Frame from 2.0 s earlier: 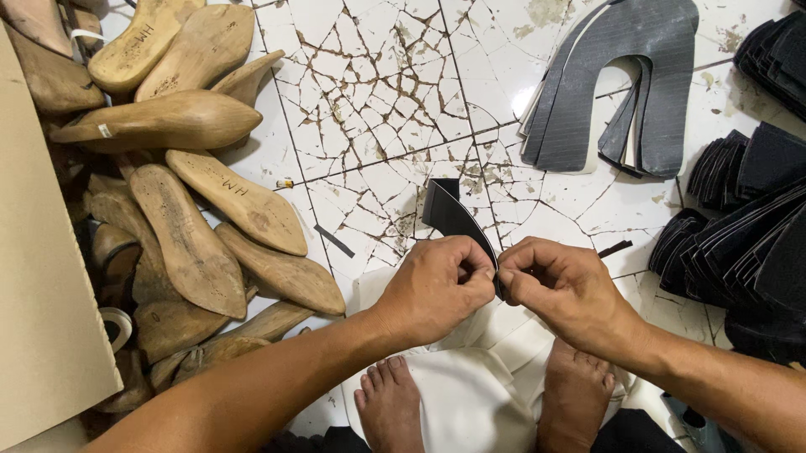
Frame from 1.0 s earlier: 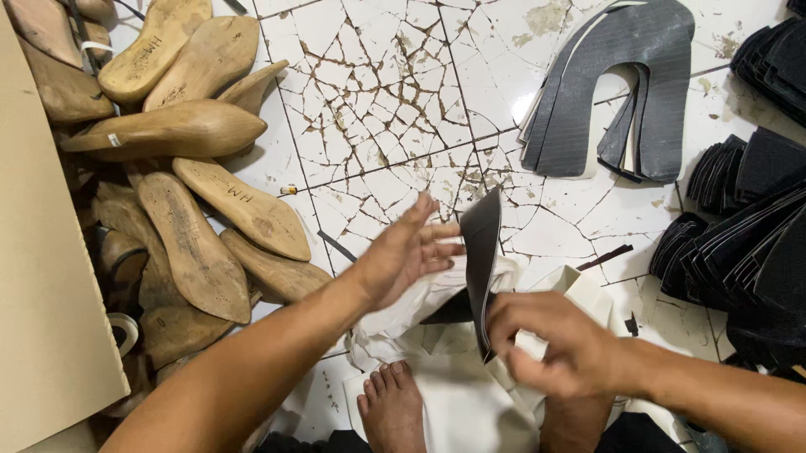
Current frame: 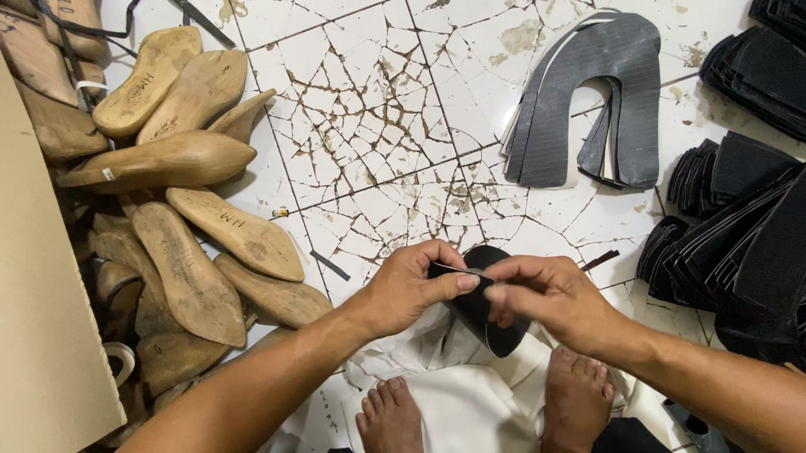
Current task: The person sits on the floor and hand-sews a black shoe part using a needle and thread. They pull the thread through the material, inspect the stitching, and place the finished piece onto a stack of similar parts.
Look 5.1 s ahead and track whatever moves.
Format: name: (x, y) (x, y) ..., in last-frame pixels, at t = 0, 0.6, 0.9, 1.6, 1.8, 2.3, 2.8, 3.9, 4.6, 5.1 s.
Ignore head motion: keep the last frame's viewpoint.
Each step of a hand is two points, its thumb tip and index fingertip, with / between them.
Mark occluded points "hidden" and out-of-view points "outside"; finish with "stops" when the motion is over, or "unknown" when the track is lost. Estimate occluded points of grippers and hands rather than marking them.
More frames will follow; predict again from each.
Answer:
black U-shaped shoe upper piece: (489, 308) (477, 283) (474, 277) (470, 272) (470, 267) (467, 264) (469, 260) (482, 249) stops
right hand: (495, 295)/(482, 287) (496, 298)/(481, 304) (498, 296)/(484, 303) (500, 298)/(483, 302) (501, 293)/(483, 298) (498, 291)/(485, 297) (501, 292)/(490, 299) (495, 282)/(494, 287) stops

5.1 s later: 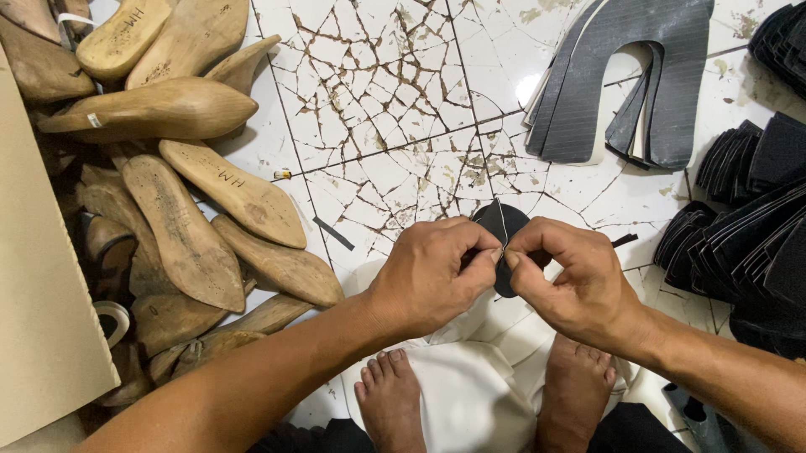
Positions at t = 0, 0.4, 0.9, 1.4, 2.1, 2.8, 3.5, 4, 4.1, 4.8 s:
black U-shaped shoe upper piece: (501, 226) (502, 225) (499, 223) (500, 223) (501, 223) (502, 224) (505, 223) (503, 225) (502, 225) (494, 254)
left hand: (493, 256)/(492, 254) (492, 259)/(492, 257) (495, 259)/(496, 254) (494, 253)/(489, 252) (493, 258)/(489, 260) (495, 263)/(491, 264) (497, 261)/(484, 262) (492, 264)/(488, 259) (491, 261)/(486, 257) (466, 253)/(475, 219)
right hand: (513, 263)/(513, 265) (516, 261)/(513, 263) (518, 261)/(516, 262) (514, 258)/(513, 258) (517, 266)/(517, 266) (518, 265)/(518, 263) (517, 254)/(505, 265) (525, 259)/(511, 262) (522, 256)/(509, 261) (525, 310)/(532, 306)

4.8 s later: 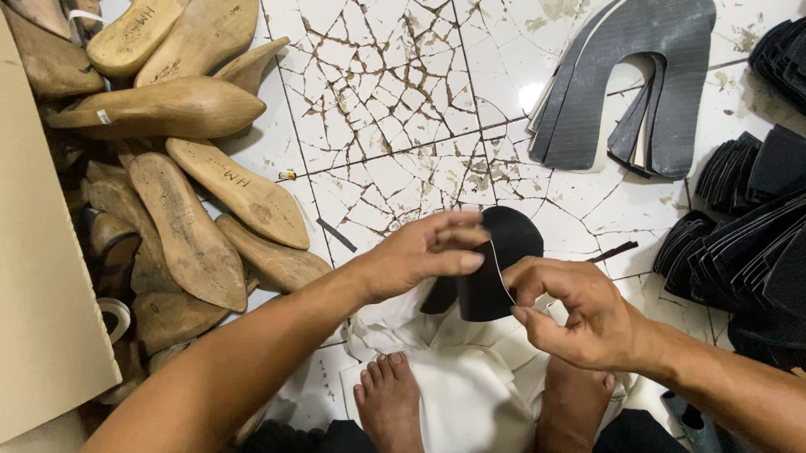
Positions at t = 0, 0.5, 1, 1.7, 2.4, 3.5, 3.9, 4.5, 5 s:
black U-shaped shoe upper piece: (497, 260) (479, 243) (478, 242) (477, 239) (477, 239) (477, 232) (478, 234) (498, 237) (500, 233)
left hand: (470, 259)/(479, 225) (488, 287)/(485, 288) (484, 304)/(486, 296) (488, 302)/(486, 294) (487, 300)/(486, 294) (490, 286)/(489, 283) (491, 287)/(490, 285) (493, 267)/(474, 254) (491, 281)/(493, 279)
right hand: (528, 317)/(534, 313) (512, 298)/(501, 295) (516, 303)/(498, 305) (512, 302)/(495, 305) (512, 302)/(496, 304) (511, 290)/(499, 294) (512, 290)/(499, 295) (525, 271)/(516, 273) (516, 282)/(511, 279)

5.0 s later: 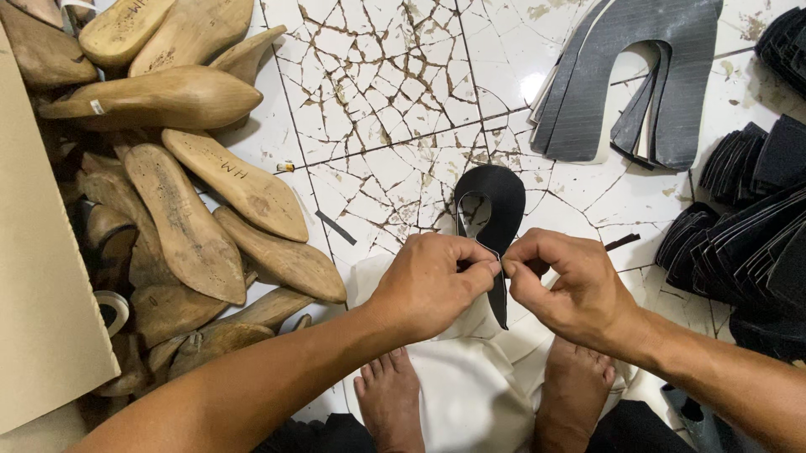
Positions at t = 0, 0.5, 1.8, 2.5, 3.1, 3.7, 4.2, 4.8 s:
left hand: (491, 272)/(493, 270) (491, 270)/(492, 280) (487, 277)/(482, 284) (483, 279)/(473, 281) (486, 281)/(475, 284) (491, 285)/(482, 287) (489, 293)/(482, 289) (487, 263)/(484, 274)
right hand: (517, 274)/(511, 270) (513, 276)/(514, 271) (511, 281)/(511, 276) (509, 271)/(498, 280) (509, 274)/(499, 282) (510, 285)/(508, 286) (512, 286)/(503, 286) (528, 270)/(518, 273)

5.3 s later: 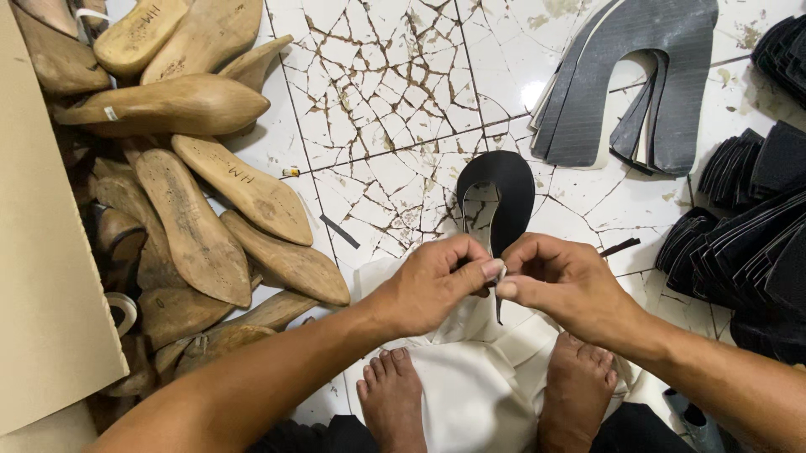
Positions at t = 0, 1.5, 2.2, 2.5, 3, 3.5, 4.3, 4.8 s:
black U-shaped shoe upper piece: (506, 211) (465, 177) (470, 189) (460, 191) (445, 189) (488, 172) (463, 187) (468, 177)
white U-shaped backing sheet: (499, 269) (503, 259) (500, 249) (510, 241) (556, 176) (536, 202) (496, 233) (561, 175)
left hand: (495, 265)/(490, 277) (474, 238)/(477, 238) (479, 249)/(480, 245) (483, 258)/(487, 195) (409, 207)/(418, 165) (485, 294)/(494, 242) (482, 226)/(476, 249) (433, 178)/(449, 198)
right hand: (505, 286)/(505, 280) (508, 247)/(520, 255) (508, 244)/(517, 253) (503, 259)/(497, 253) (599, 190)/(594, 184) (551, 218)/(522, 189) (505, 254)/(515, 223) (586, 171)/(586, 183)

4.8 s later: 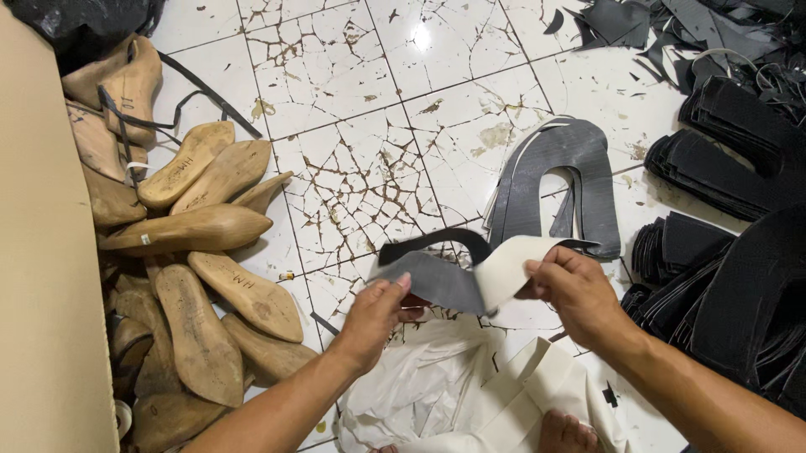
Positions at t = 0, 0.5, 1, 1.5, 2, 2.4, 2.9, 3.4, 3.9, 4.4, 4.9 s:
black U-shaped shoe upper piece: (435, 273) (443, 293) (440, 268) (442, 288) (455, 274) (454, 275) (345, 211) (343, 195) (326, 194) (325, 175) (426, 198)
white U-shaped backing sheet: (510, 267) (494, 278) (516, 270) (483, 283) (498, 255) (520, 248) (657, 163) (569, 386) (499, 323) (515, 270) hidden
left hand: (405, 275)/(421, 291) (459, 306)/(465, 340) (455, 302)/(477, 321) (469, 313)/(464, 345) (479, 299)/(488, 323) (430, 278)/(438, 296) (283, 204)/(292, 206) (320, 194)/(328, 179) (296, 189)/(302, 175) (288, 175)/(302, 163) (411, 279)/(425, 274)
right hand: (529, 263)/(531, 272) (466, 333)/(472, 330) (515, 287)/(505, 282) (487, 318)/(501, 325) (496, 303)/(504, 298) (548, 252)/(550, 258) (769, 132)/(782, 133) (621, 364)/(599, 347) (547, 314)/(532, 289) (536, 278)/(516, 226) (472, 287)/(465, 252)

